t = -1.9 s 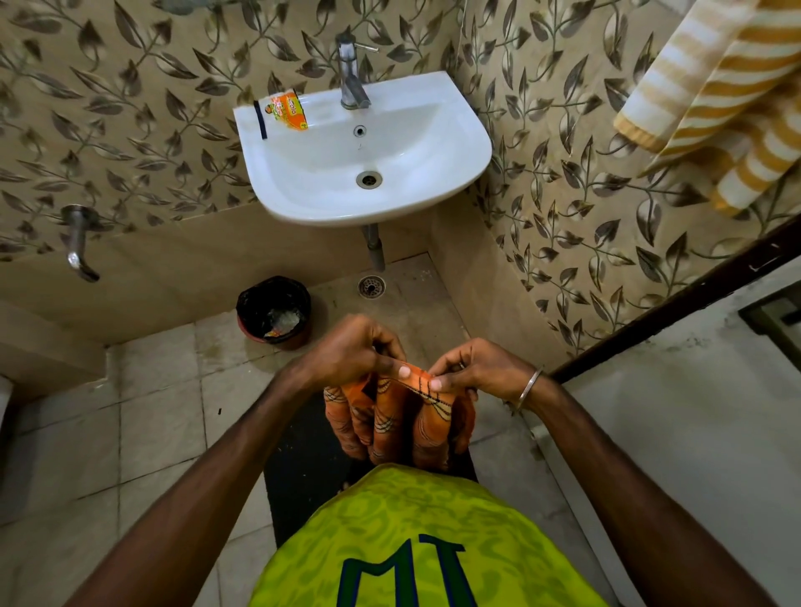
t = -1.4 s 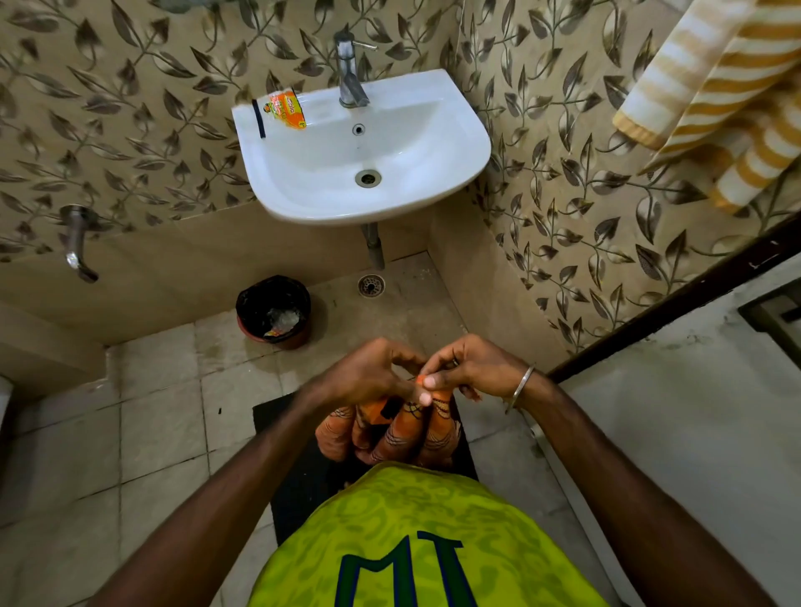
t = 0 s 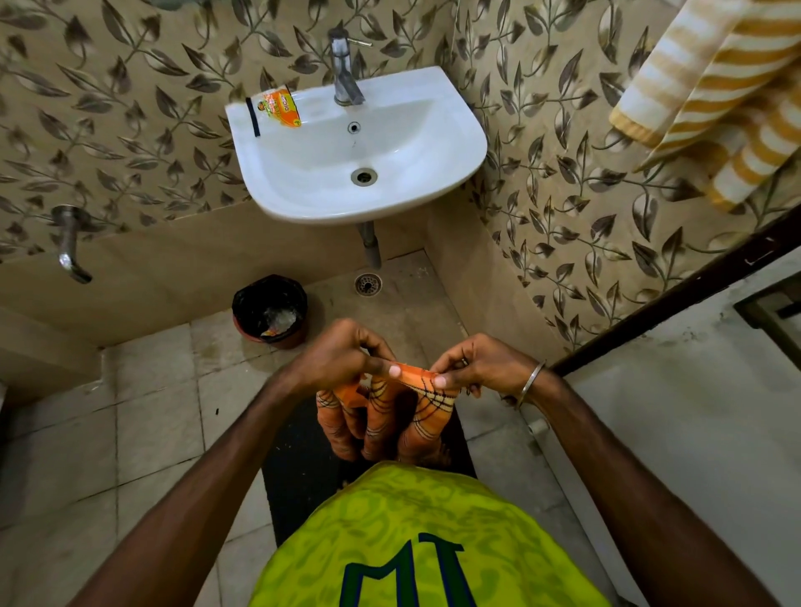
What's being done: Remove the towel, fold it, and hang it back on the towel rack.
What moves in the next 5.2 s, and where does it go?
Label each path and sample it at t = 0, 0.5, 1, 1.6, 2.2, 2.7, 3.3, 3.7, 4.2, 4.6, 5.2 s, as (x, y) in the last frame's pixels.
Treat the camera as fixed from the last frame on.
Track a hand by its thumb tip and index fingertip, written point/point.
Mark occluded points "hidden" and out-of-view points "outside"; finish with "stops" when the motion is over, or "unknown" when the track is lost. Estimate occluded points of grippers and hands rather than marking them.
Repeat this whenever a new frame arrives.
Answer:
orange striped towel: (386, 413) (385, 421) (380, 407) (369, 400) (375, 395) (374, 408) (386, 395) (389, 388) (397, 392) stops
left hand: (396, 370)/(396, 370) (417, 386)/(413, 383) (382, 365)/(381, 366) (372, 358)/(372, 357) (385, 348)/(382, 348) (366, 317)/(370, 321) (382, 316)/(395, 309) (375, 312)/(380, 311) (377, 312)/(385, 302) (400, 344)/(392, 313) (393, 341)/(398, 327)
right hand: (436, 383)/(430, 378) (423, 379)/(417, 374) (437, 374)/(432, 370) (454, 386)/(441, 382) (432, 384)/(424, 376) (408, 367)/(407, 365) (384, 343)/(378, 333) (396, 335)/(392, 333) (394, 334)/(395, 329) (393, 331)/(403, 329) (406, 348)/(391, 337)

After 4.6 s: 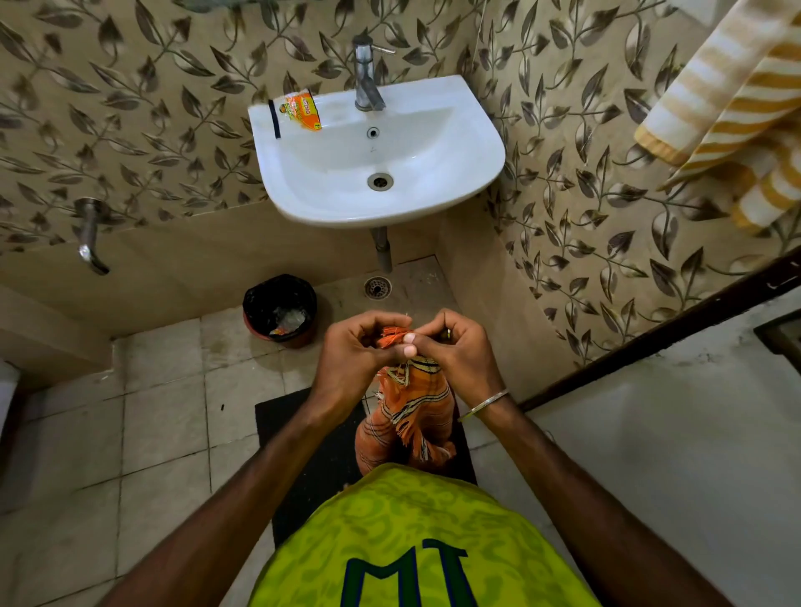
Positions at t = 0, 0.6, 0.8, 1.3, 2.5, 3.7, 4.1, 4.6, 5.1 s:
orange striped towel: (407, 405) (404, 406) (400, 398) (410, 391) (398, 385) (392, 401) (385, 395) (378, 388) (402, 414)
left hand: (413, 352)/(407, 321) (406, 349)/(412, 336) (397, 336)/(404, 323) (394, 322)/(397, 309) (372, 305)/(378, 297) (409, 342)/(410, 334) (393, 327)/(394, 321) (359, 321)/(357, 313) (406, 365)/(409, 354)
right hand: (406, 338)/(416, 337) (418, 357)/(404, 345) (414, 338)/(404, 333) (419, 323)/(415, 329) (413, 354)/(419, 342) (415, 368)/(410, 352) (408, 357)/(406, 348) (410, 362)/(418, 353) (407, 370)/(415, 361)

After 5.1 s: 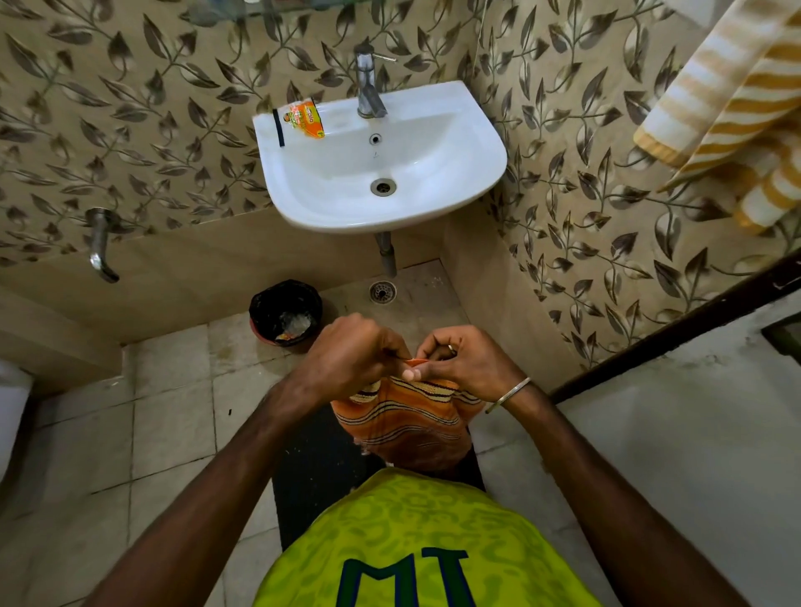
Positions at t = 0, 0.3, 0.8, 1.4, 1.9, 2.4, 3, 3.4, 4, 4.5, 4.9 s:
orange striped towel: (405, 418) (399, 419) (392, 407) (398, 416) (394, 403) (407, 417) (401, 406) (404, 412) (402, 409) (406, 414) (401, 402)
left hand: (409, 369)/(412, 358) (406, 366)/(412, 358) (395, 375)/(402, 319) (410, 371)/(413, 361) (383, 350)/(382, 342) (428, 370)/(430, 348) (405, 351)/(408, 343) (426, 362)/(433, 339) (406, 356)/(405, 343) (423, 366)/(424, 354) (407, 363)/(403, 352)
right hand: (410, 373)/(417, 365) (429, 395)/(425, 382) (415, 377)/(418, 368) (428, 397)/(425, 387) (429, 366)/(429, 363) (425, 364)/(423, 361) (436, 360)/(435, 355) (424, 358)/(423, 356) (438, 364)/(438, 356) (441, 381)/(433, 369) (439, 363)/(440, 360)

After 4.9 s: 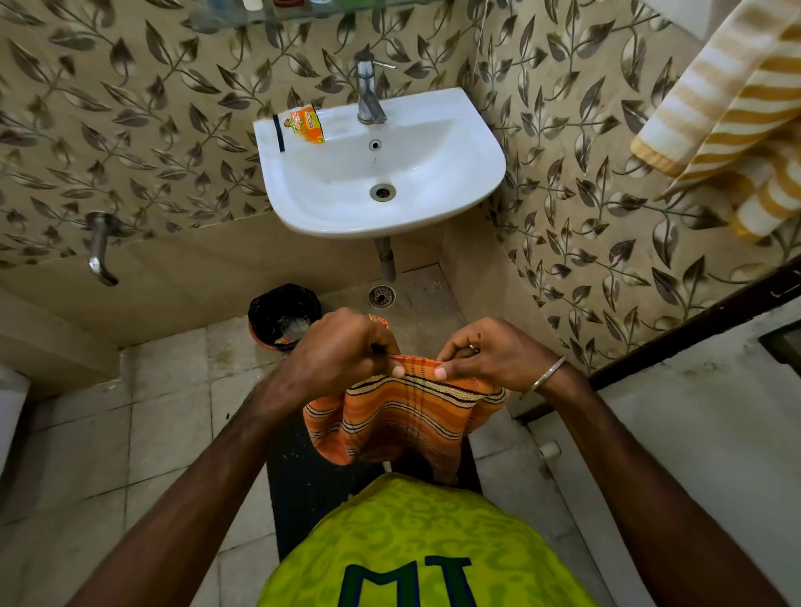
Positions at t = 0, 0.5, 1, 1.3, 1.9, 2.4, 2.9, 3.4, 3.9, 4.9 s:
orange striped towel: (398, 409) (415, 421) (400, 418) (414, 427) (404, 420) (408, 429) (406, 424) (396, 427) (412, 429) (379, 406)
left hand: (404, 370)/(401, 359) (426, 380)/(427, 367) (405, 372)/(406, 354) (432, 386)/(437, 358) (399, 364)/(403, 357) (431, 376)/(436, 355) (416, 372)/(416, 361) (418, 385)/(421, 342) (433, 376)/(436, 363) (410, 359)/(407, 346)
right hand: (436, 370)/(437, 367) (439, 384)/(435, 381) (444, 376)/(444, 371) (431, 377)/(430, 371) (451, 378)/(452, 367) (434, 378)/(434, 367) (451, 393)/(444, 373) (446, 381)/(449, 368) (453, 394)/(442, 362) (454, 354)/(454, 346)

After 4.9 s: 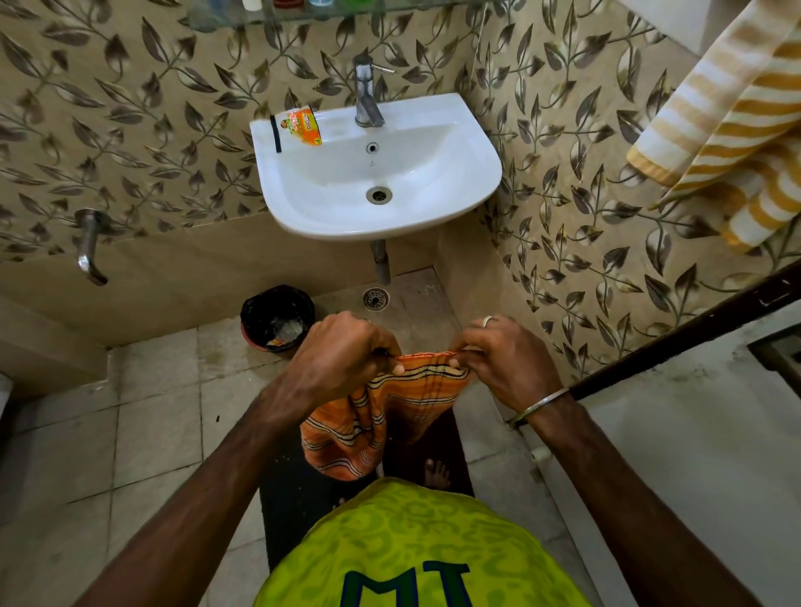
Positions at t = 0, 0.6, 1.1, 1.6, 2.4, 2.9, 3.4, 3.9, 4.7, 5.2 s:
orange striped towel: (376, 411) (380, 399) (379, 399) (368, 414) (389, 388) (387, 385) (376, 401) (373, 373) (408, 329) (406, 333)
left hand: (407, 363)/(404, 350) (399, 320)/(388, 296) (394, 274)/(384, 297) (415, 298)/(401, 295) (367, 325)/(374, 310) (390, 310)/(389, 288) (391, 327)/(392, 305) (353, 280)/(360, 264) (289, 276)/(301, 248) (285, 264)/(306, 244)
right hand: (451, 358)/(451, 351) (457, 365)/(453, 357) (408, 361)/(398, 355) (377, 366)/(366, 359) (401, 341)/(397, 335) (394, 326)/(397, 319) (392, 321)/(392, 319) (415, 352)/(411, 345) (495, 281)/(494, 277) (501, 292)/(498, 293)

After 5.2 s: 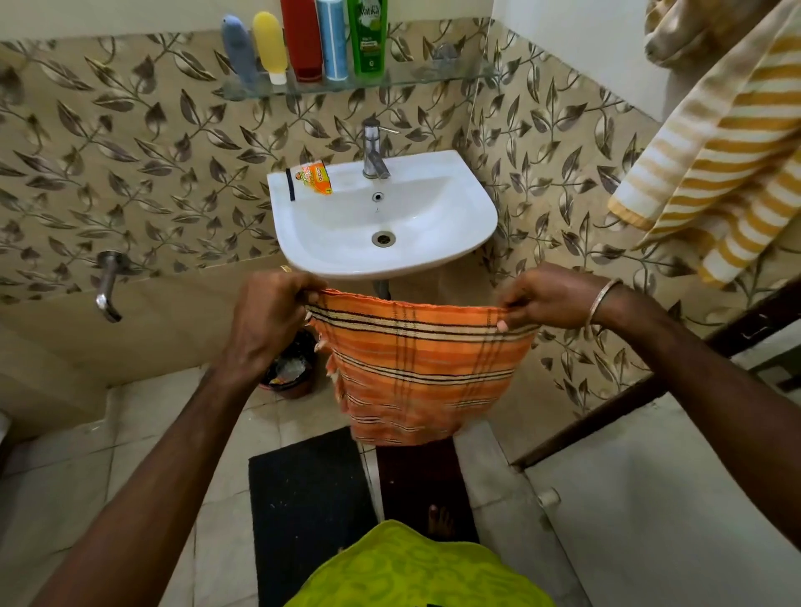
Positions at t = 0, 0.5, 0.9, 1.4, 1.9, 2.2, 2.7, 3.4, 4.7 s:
orange striped towel: (413, 363) (405, 366) (400, 364) (394, 351) (394, 374) (404, 378) (415, 352) (402, 368) (405, 318)
left hand: (302, 298)/(323, 280) (289, 294)/(316, 277) (274, 286)/(304, 266) (273, 288)/(301, 270) (310, 313)/(334, 295) (397, 331)/(401, 317) (421, 324)/(426, 307) (407, 299)/(426, 277) (407, 273)/(397, 245)
right hand: (501, 324)/(499, 325) (505, 292)/(496, 298) (488, 294)/(483, 288) (467, 350)/(420, 307) (425, 320)/(426, 284) (401, 260)/(429, 263) (396, 221)/(426, 244) (431, 263)/(422, 214) (449, 275)/(427, 275)

